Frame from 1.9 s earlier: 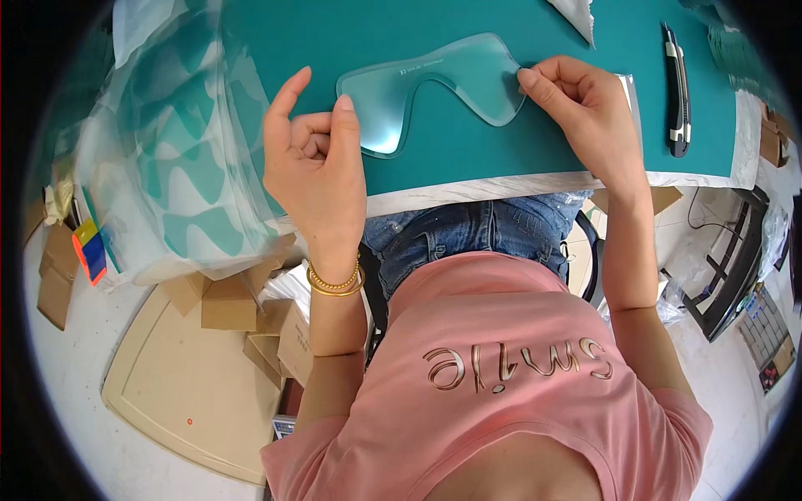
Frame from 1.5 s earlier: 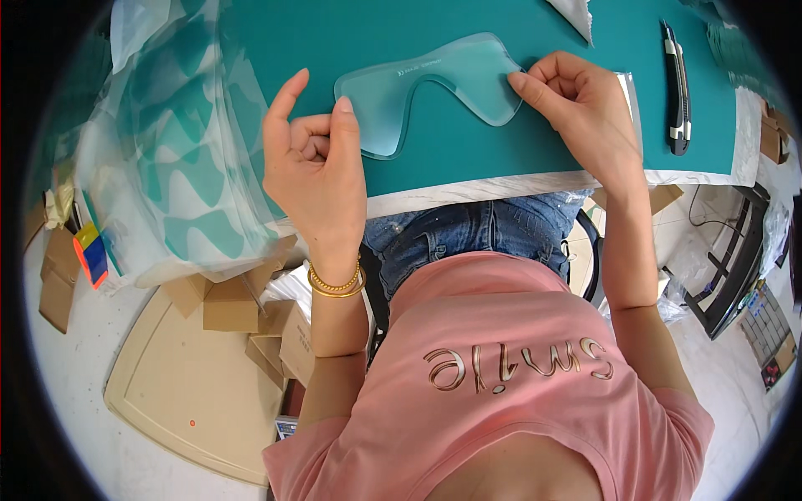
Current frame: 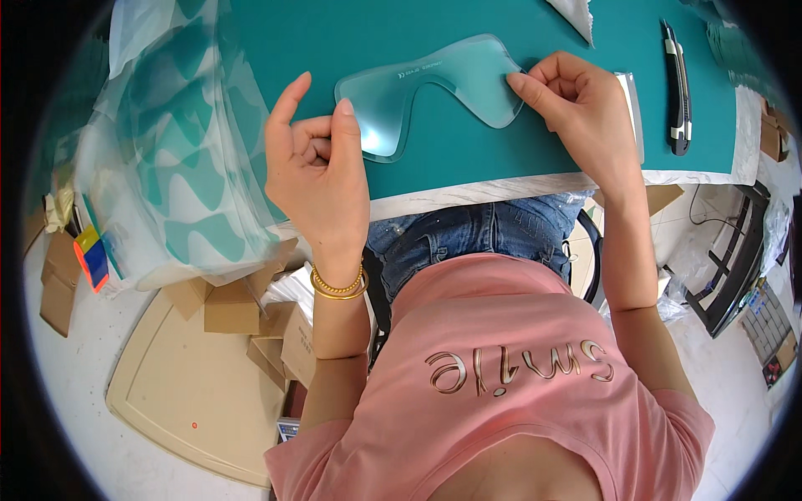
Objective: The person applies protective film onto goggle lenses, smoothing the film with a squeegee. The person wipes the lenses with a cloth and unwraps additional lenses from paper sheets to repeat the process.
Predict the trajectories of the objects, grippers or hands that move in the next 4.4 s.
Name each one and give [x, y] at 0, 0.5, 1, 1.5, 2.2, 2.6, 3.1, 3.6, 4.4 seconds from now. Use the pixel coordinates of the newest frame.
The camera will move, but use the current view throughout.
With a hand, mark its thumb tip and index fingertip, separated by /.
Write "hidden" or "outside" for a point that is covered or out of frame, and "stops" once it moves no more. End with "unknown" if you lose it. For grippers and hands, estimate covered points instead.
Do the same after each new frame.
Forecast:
clear goggle lens: [429, 79] [429, 79] [429, 79] [429, 79] [429, 79] [429, 79] [429, 79] [429, 79] [395, 92]
teal protective film: [429, 73] [431, 72] [432, 69] [432, 69] [396, 86] [382, 91] [370, 130] [370, 130] [386, 92]
white and gray squeegee: [630, 106] [611, 125] [596, 97] [583, 89] [447, 47] [433, 42] [375, 72] [365, 119] [592, 98]
left hand: [345, 106]/[307, 82] [349, 107]/[314, 82] [347, 105]/[321, 82] [343, 108]/[316, 82] [350, 110]/[313, 73] [335, 121]/[309, 96] [331, 123]/[307, 98] [298, 135]/[282, 112] [242, 142]/[239, 115]
right hand: [515, 81]/[530, 96] [617, 98]/[634, 94] [597, 100]/[602, 101] [582, 94]/[601, 70] [465, 54]/[492, 38] [444, 51]/[468, 27] [387, 86]/[416, 58] [393, 130]/[408, 93] [447, 60]/[432, 39]

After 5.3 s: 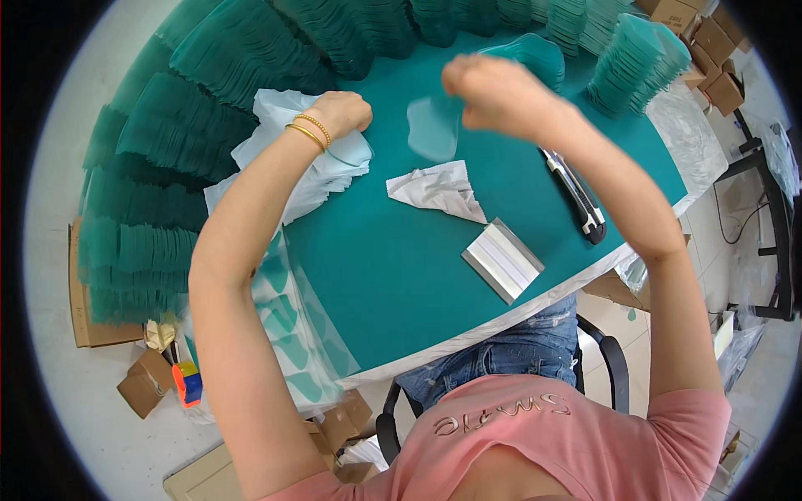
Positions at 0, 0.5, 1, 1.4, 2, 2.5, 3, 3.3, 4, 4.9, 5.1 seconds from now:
clear goggle lens: [454, 110] [516, 54] hidden hidden hidden hidden hidden hidden hidden hidden hidden
teal protective film: [454, 110] [516, 54] hidden hidden hidden hidden hidden hidden hidden hidden hidden
white wiping cloth: [439, 190] [439, 190] [439, 190] [432, 198] [386, 322] [392, 288] [380, 316] [446, 290] [423, 212] stops
clear goggle lens: [343, 140] [342, 97] [378, 261] [411, 275] [406, 287] stops
left hand: [349, 126]/[356, 126] [327, 83]/[335, 82] [358, 273]/[354, 254] [391, 294]/[389, 280] [400, 353]/[404, 337] [398, 355]/[405, 335] [398, 352]/[403, 335] [396, 355]/[404, 337] [398, 352]/[404, 337] [230, 351]/[244, 344] [237, 357]/[250, 349]
right hand: [478, 102]/[461, 84] [520, 51]/[503, 39] [452, 174]/[435, 165] [432, 196]/[419, 191] [401, 322]/[392, 318] [394, 293]/[393, 285] [392, 315]/[387, 306] [459, 290]/[451, 282] [419, 207]/[405, 188] [307, 350]/[285, 335] [301, 346]/[279, 329]

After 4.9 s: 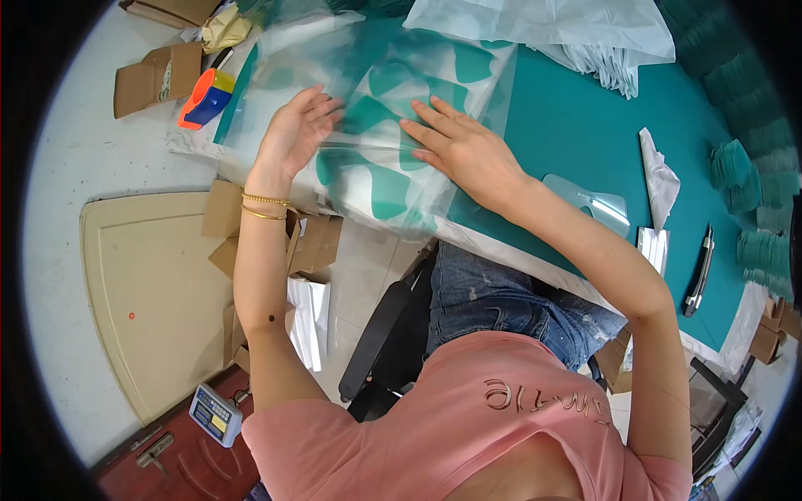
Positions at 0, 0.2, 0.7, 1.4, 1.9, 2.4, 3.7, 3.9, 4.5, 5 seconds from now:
teal protective film: [382, 119] [388, 122] [396, 128] [480, 20] [511, 163] [592, 357] [576, 200] stops
clear plastic backing sheet: [388, 132] [394, 129] [397, 135] [294, 113] [401, 68] stops
left hand: [313, 87]/[330, 96] [326, 96]/[345, 102] [375, 130]/[382, 110] [261, 115]/[249, 97] [466, 131]/[490, 135] [540, 320]/[549, 296] [540, 189]/[530, 169] stops
right hand: [419, 158]/[411, 123] [426, 148]/[422, 109] [391, 113]/[394, 91] [535, 16]/[529, 26] [541, 204]/[545, 192] [647, 313]/[637, 281] [624, 221]/[623, 230] stops

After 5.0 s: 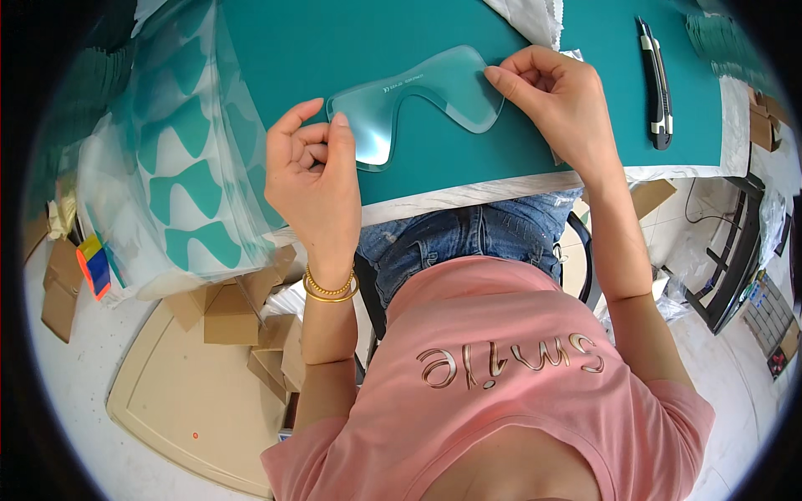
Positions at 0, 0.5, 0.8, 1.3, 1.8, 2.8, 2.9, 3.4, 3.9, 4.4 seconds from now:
teal protective film: [416, 83] [415, 83] [416, 81] [451, 116] [419, 83] stops
left hand: [340, 116]/[318, 104] [340, 119]/[318, 104] [344, 118]/[321, 103] [425, 204]/[415, 219] [336, 120]/[299, 108] [343, 119]/[314, 108] stops
right hand: [493, 76]/[505, 79] [576, 66]/[580, 69] [503, 89]/[521, 70] [498, 94]/[507, 73] [507, 74]/[514, 83] [494, 74]/[510, 82] [494, 74]/[510, 82] [493, 75]/[509, 81] [491, 77]/[509, 82] [488, 81]/[510, 78]

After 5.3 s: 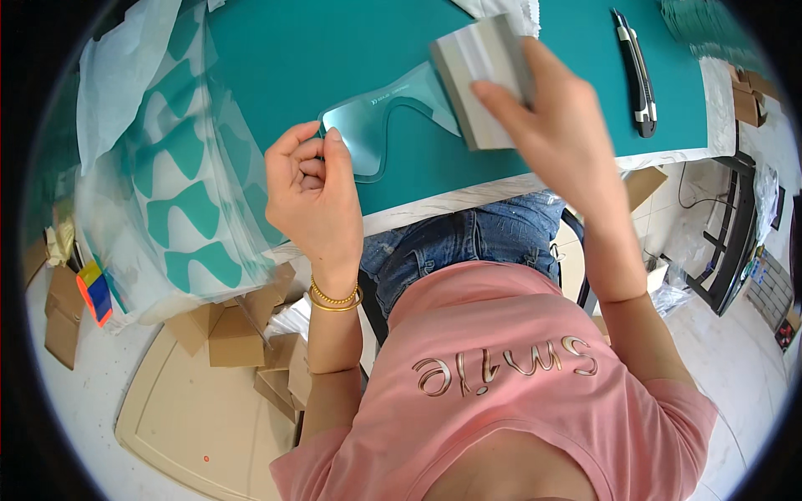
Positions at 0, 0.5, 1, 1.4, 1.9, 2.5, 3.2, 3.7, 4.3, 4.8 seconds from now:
white and gray squeegee: [485, 83] [534, 89] [470, 74] [456, 60] [390, 56] [393, 46] [341, 130] [553, 119] stops
clear goggle lens: [401, 99] [401, 99] [401, 99] [401, 99] [401, 99] [401, 99] [401, 99] [401, 99] outside hidden
teal protective film: [401, 93] [401, 91] [404, 92] [401, 95] [367, 115] [372, 108] [422, 80] [422, 80] outside hidden
left hand: [334, 132]/[314, 123] [330, 134]/[312, 123] [329, 137]/[312, 121] [330, 130]/[308, 112] [316, 150]/[294, 132] [320, 155]/[302, 133] unknown
right hand: [490, 89]/[520, 73] [534, 88]/[560, 86] [475, 75]/[507, 70] [459, 60]/[488, 49] [388, 68]/[418, 43] [388, 53]/[420, 31] [349, 139]/[377, 100] [511, 92]/[520, 45] outside unknown

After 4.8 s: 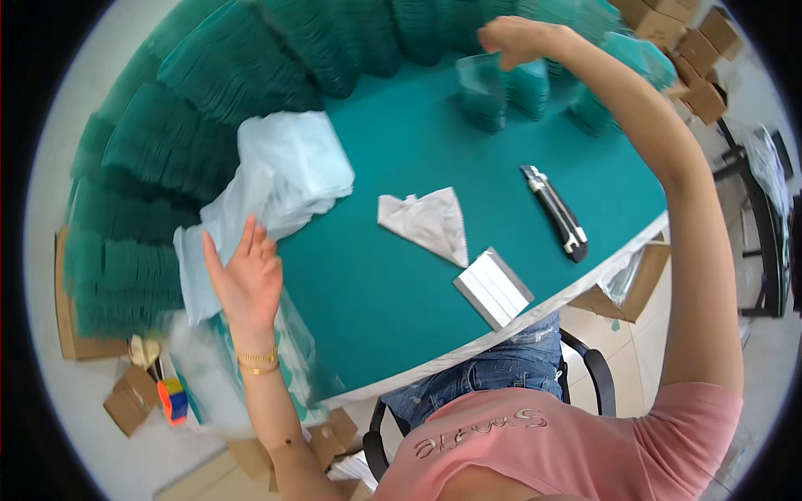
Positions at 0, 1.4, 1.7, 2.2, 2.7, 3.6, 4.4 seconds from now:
white wiping cloth: [429, 222] [429, 222] [429, 222] [429, 222] [421, 223] [361, 336] [366, 307]
white tissue paper sheet: [298, 153] [323, 92] [315, 92] [202, 320] stops
clear goggle lens: hidden hidden [342, 135] [366, 309] [386, 306] stops
left hand: [221, 232]/[250, 215] [332, 135]/[337, 116] [321, 121]/[331, 108] [358, 316]/[345, 304] [379, 316]/[370, 307] [385, 373]/[387, 354] [385, 371]/[388, 351]
right hand: [512, 61]/[493, 48] [385, 113]/[385, 84] [382, 114]/[391, 84] [472, 267]/[470, 255] [427, 228]/[414, 221] [390, 341]/[379, 336] [390, 318]/[380, 313]

